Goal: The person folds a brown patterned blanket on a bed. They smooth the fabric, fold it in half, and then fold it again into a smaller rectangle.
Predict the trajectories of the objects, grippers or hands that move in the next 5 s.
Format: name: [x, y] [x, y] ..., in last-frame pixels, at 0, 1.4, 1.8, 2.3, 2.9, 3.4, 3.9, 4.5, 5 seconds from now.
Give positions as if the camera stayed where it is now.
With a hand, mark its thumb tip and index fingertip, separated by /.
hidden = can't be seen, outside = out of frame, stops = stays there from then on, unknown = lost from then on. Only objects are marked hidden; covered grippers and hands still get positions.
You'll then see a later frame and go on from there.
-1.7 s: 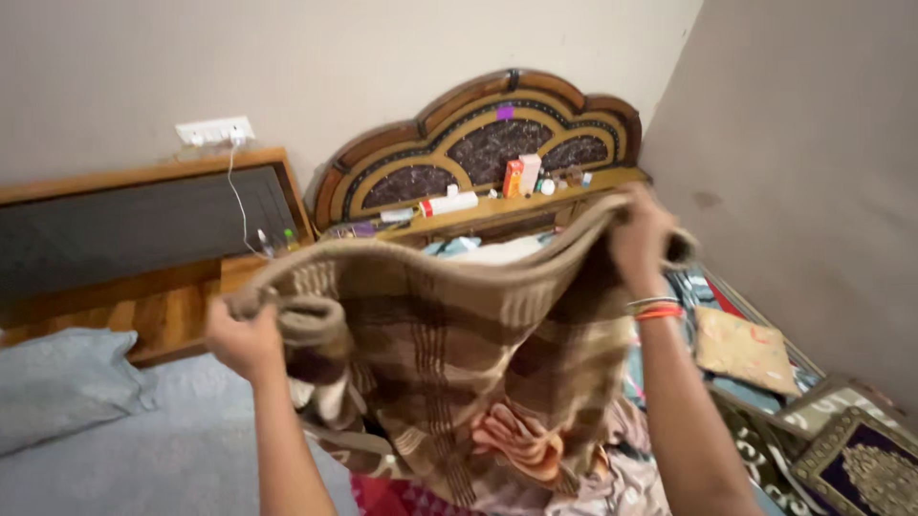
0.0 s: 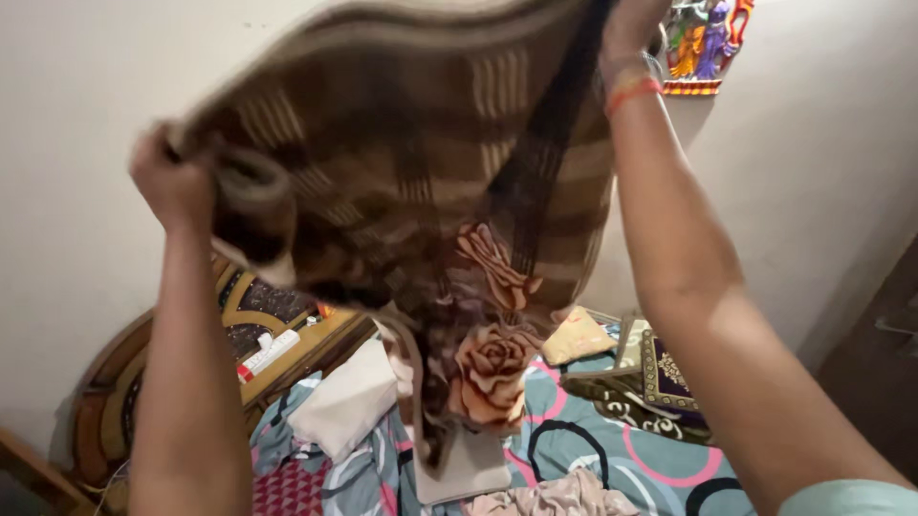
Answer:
brown plaid floral blanket: [423, 208] [455, 335] [495, 329] [559, 318] [522, 297] [523, 304] [467, 289] [464, 284] [519, 272]
left hand: [218, 141]/[189, 138] [494, 379]/[488, 362] [507, 366]/[508, 348] [525, 325]/[523, 322] [552, 325]/[545, 318] [527, 317]/[516, 299] [508, 298]/[512, 295] [505, 295]/[502, 289] [488, 289]/[481, 271]
right hand: outside [503, 360]/[503, 347] [606, 328]/[607, 316] [685, 281]/[705, 264] [578, 308]/[578, 301] [615, 280]/[614, 275] [508, 304]/[513, 265] [517, 283]/[527, 278] [541, 227]/[543, 223]

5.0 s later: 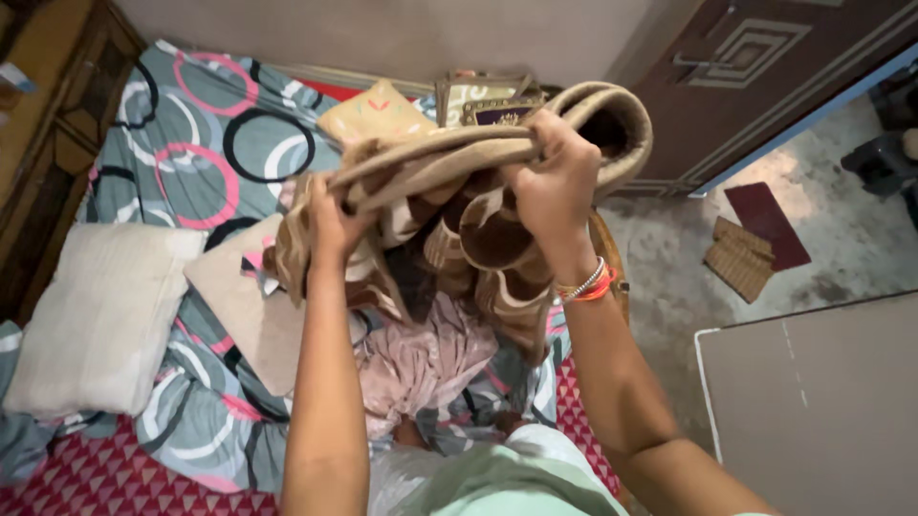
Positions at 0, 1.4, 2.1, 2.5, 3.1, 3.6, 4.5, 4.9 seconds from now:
brown plaid floral blanket: [445, 208] [448, 231] [418, 239] [410, 229] [302, 252] [312, 247] [331, 269] [296, 320]
left hand: [380, 211]/[359, 178] [247, 263]/[228, 268] [212, 207]/[208, 195] [117, 127]/[109, 117] [295, 323]/[290, 307] [372, 372]/[348, 343] [339, 428]/[303, 394] outside
right hand: [506, 150]/[511, 141] [592, 91]/[593, 87] [578, 78]/[580, 82] [634, 75]/[645, 87] [326, 356]/[328, 330] [328, 343]/[342, 311] [433, 283]/[436, 272] [427, 236]/[431, 222]

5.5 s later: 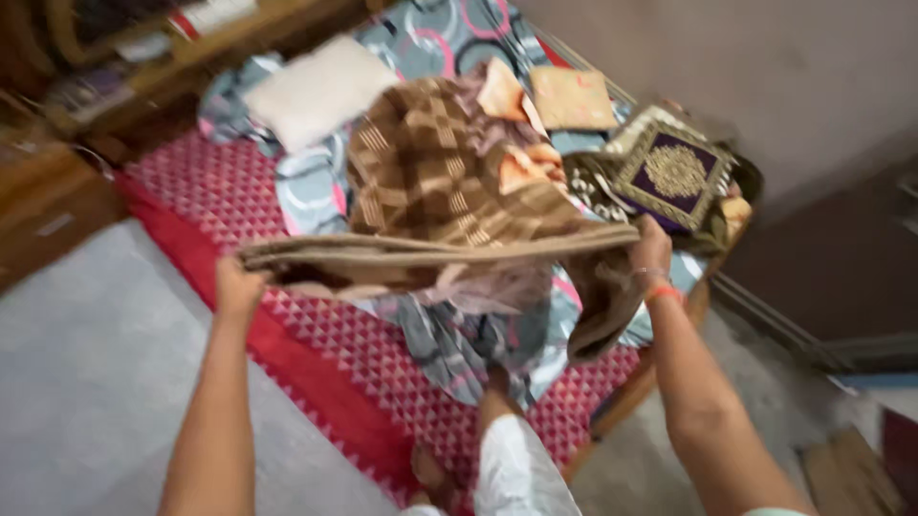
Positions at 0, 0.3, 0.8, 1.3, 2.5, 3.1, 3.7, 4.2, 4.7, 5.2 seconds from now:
brown plaid floral blanket: [452, 201] [464, 209] [491, 255] [475, 244] [442, 214] [382, 252] [300, 390] [319, 419] stops
left hand: [280, 264]/[274, 242] [275, 257]/[275, 244] [372, 390]/[381, 372] [355, 373]/[371, 355] [238, 156]/[230, 148] [22, 275]/[25, 262] outside outside outside outside
right hand: [635, 229]/[635, 223] [645, 278]/[660, 258] [698, 406]/[687, 394] [678, 371]/[664, 356] [595, 336]/[604, 322] [485, 421]/[483, 409] outside outside outside outside

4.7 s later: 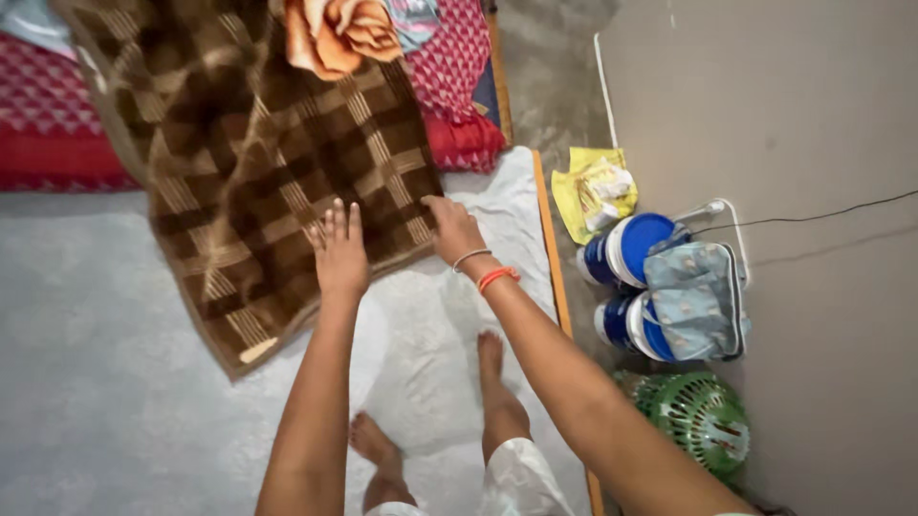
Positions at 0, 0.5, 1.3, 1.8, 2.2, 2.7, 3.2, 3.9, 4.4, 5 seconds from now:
brown plaid floral blanket: [251, 122] [251, 122] [317, 220] [316, 206] [289, 151] [289, 151] [289, 151] [289, 151] [272, 79] [277, 55]
left hand: [350, 247]/[351, 203] [421, 277]/[407, 237] [429, 275]/[424, 256] [445, 288]/[441, 281] [380, 236]/[383, 219] [209, 227]/[175, 184] [158, 172]/[127, 155] [165, 126]/[120, 113] [110, 129]/[99, 132] [126, 73]/[105, 86]
right hand: [438, 228]/[426, 200] [492, 242]/[483, 237] [477, 231]/[480, 218] [511, 250]/[508, 245] [449, 236]/[442, 218] [245, 205]/[214, 181] [204, 134]/[213, 107] [233, 150]/[247, 135] [144, 64]/[118, 23] [173, 67]/[161, 50]

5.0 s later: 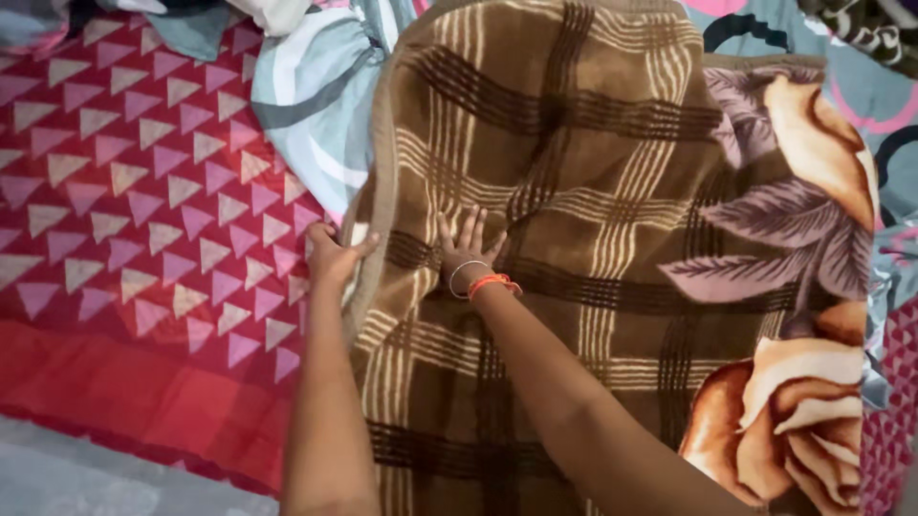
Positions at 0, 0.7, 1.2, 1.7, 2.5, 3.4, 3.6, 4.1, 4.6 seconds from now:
brown plaid floral blanket: [602, 308] [583, 296] [586, 256] [599, 261] [575, 269] [534, 285] [516, 314] stops
left hand: [375, 241]/[330, 231] [360, 189]/[338, 205] [359, 188]/[324, 174] [334, 78]/[279, 86] [336, 16]/outside [274, 70]/[250, 59] [317, 69]/[286, 22] [437, 269]/[438, 225] [392, 337]/[400, 292]
right hand: [446, 251]/[444, 212] [353, 163]/[428, 140] [367, 163]/[400, 153] [390, 111]/[410, 60] [390, 20]/outside [451, 185]/[467, 158] [504, 241]/[555, 225] [474, 284]/[520, 256] [496, 386]/[521, 351]

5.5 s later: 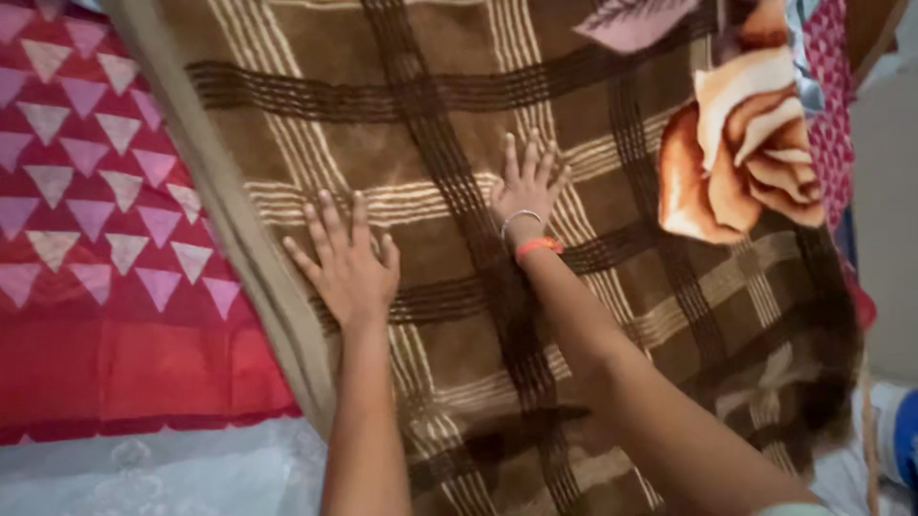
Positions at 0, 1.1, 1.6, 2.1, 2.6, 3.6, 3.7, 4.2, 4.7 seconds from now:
brown plaid floral blanket: [480, 208] [480, 208] [480, 208] [480, 208] [480, 208] [656, 500] [672, 494] [805, 483] [659, 198]
left hand: [390, 244]/[359, 200] [407, 338]/[378, 307] outside outside outside outside outside outside [347, 208]/[205, 283]
right hand: [510, 184]/[524, 138] [400, 244]/[398, 194] outside outside outside outside/[768, 514] [797, 501]/[770, 493] outside outside

